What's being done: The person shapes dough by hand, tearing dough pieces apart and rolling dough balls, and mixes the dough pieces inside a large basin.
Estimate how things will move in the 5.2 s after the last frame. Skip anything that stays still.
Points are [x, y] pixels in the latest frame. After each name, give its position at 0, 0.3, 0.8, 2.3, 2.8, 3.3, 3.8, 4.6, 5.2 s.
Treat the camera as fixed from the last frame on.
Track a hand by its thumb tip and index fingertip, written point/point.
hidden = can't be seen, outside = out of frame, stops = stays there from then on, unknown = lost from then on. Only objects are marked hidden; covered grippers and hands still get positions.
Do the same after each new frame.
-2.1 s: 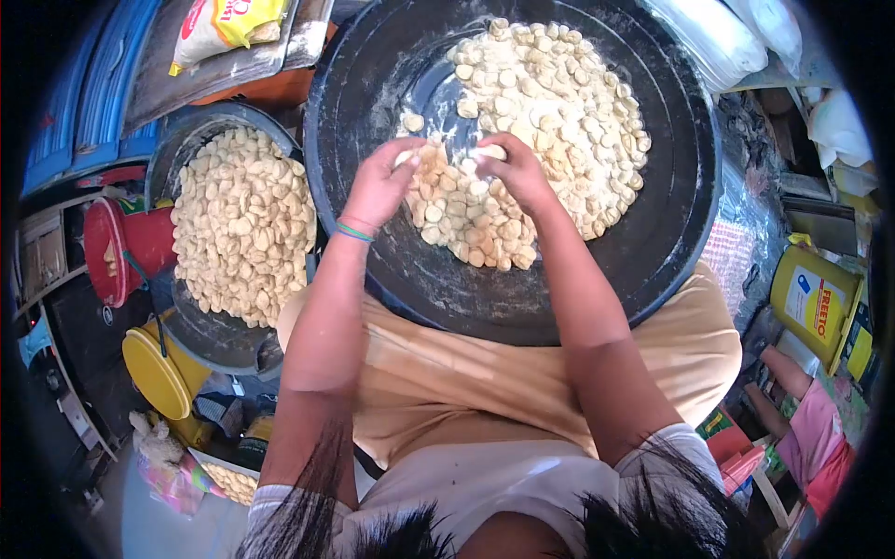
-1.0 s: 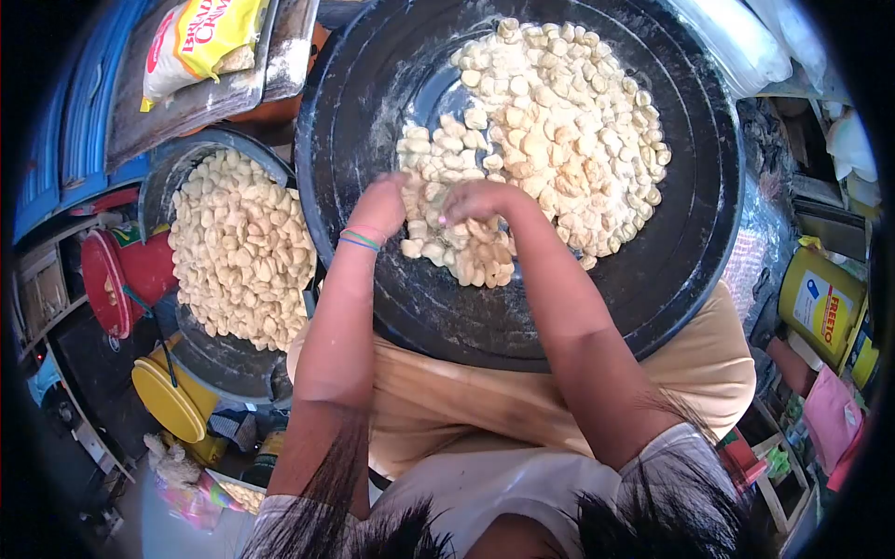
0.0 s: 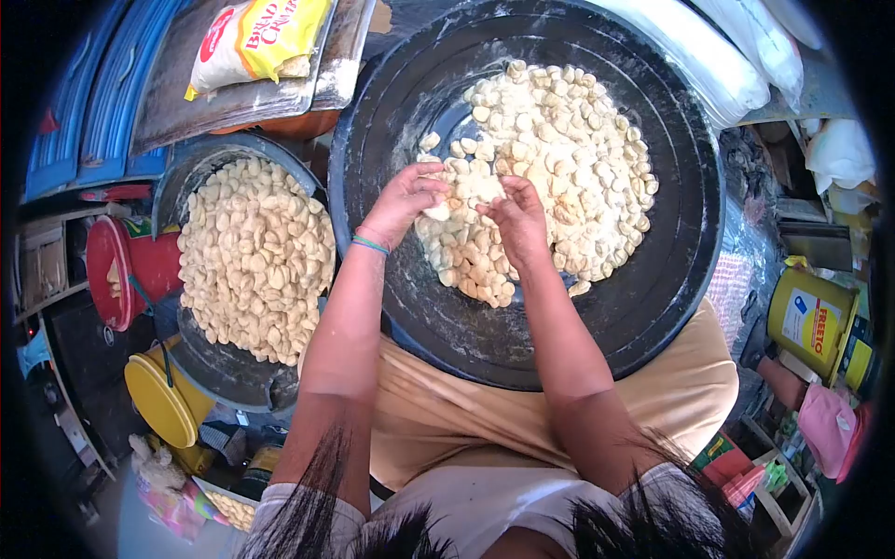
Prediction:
pile of floured dough pieces: [545, 175] [545, 175] [548, 169] [519, 166] stops
small dough clump: hidden hidden hidden [441, 173] [414, 166] hidden hidden hidden hidden
pale dough piece: hidden hidden hidden hidden hidden [497, 196] [493, 178] hidden hidden
left hand: [442, 197]/[444, 169] [451, 207]/[451, 193] [435, 221]/[454, 200] [441, 183]/[449, 168] [417, 179]/[410, 157] [473, 232]/[479, 206] [453, 235]/[455, 166] [446, 182]/[450, 191] [422, 170]/[424, 166]
right hand: [496, 197]/[505, 180] [511, 181]/[515, 172] [494, 195]/[494, 182] [465, 197]/[468, 169] [452, 230]/[463, 203] [481, 204]/[480, 196] [486, 182]/[491, 166] [444, 216]/[446, 176] [430, 190]/[432, 171]

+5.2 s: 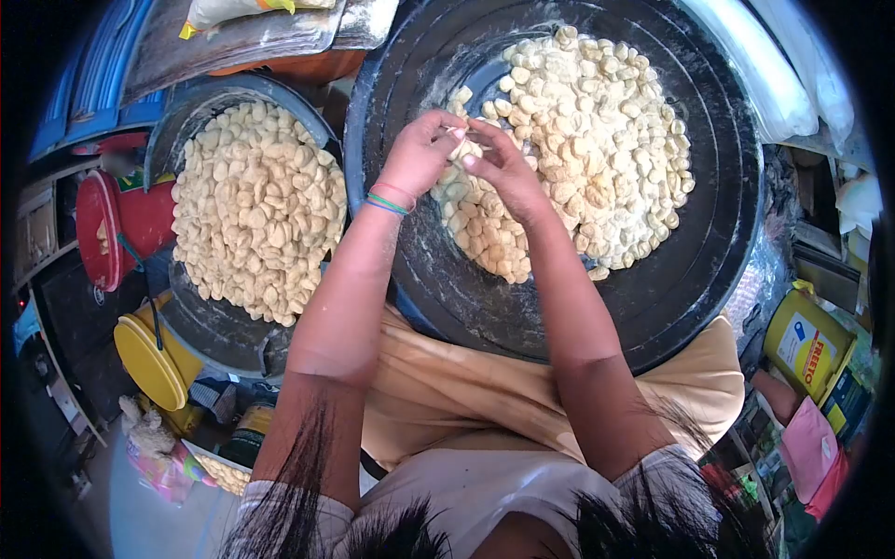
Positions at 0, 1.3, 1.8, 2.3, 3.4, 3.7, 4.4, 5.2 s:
pile of floured dough pieces: [573, 151] [578, 150] [579, 142] [571, 148] [565, 148] [564, 152] [561, 148] [555, 146]
small dough clump: hidden [453, 218] [465, 155] [449, 145] [455, 154] [457, 158] [460, 158] [452, 124]
left hand: [459, 131]/[460, 127] [454, 155]/[449, 141] [472, 146]/[470, 141] [462, 153]/[455, 133] [468, 164]/[461, 147] [470, 168]/[463, 152] [470, 169]/[463, 148] [459, 123]/[462, 123]
right hand: [466, 155]/[468, 133] [463, 198]/[461, 179] [472, 165]/[470, 149] [561, 142]/[591, 126] [587, 175]/[610, 149] [628, 147]/[661, 130] [528, 177]/[529, 156] [479, 146]/[479, 127]

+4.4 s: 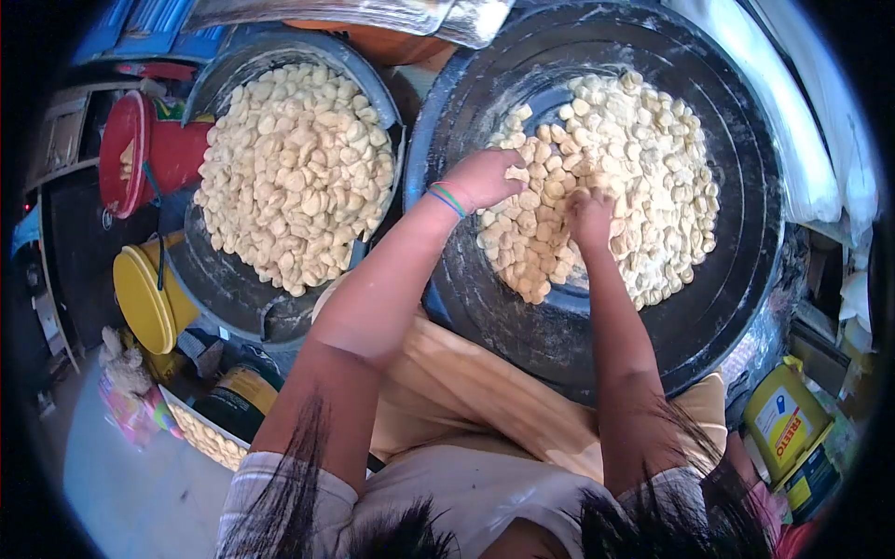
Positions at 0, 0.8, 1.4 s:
small dough clump: [516, 173] [520, 140] hidden
pale dough piece: hidden [540, 158] [550, 186]
left hand: [524, 186]/[520, 165] [529, 142]/[528, 142] [528, 176]/[529, 148]
right hand: [567, 205]/[572, 186] [540, 168]/[544, 150] [546, 185]/[549, 179]

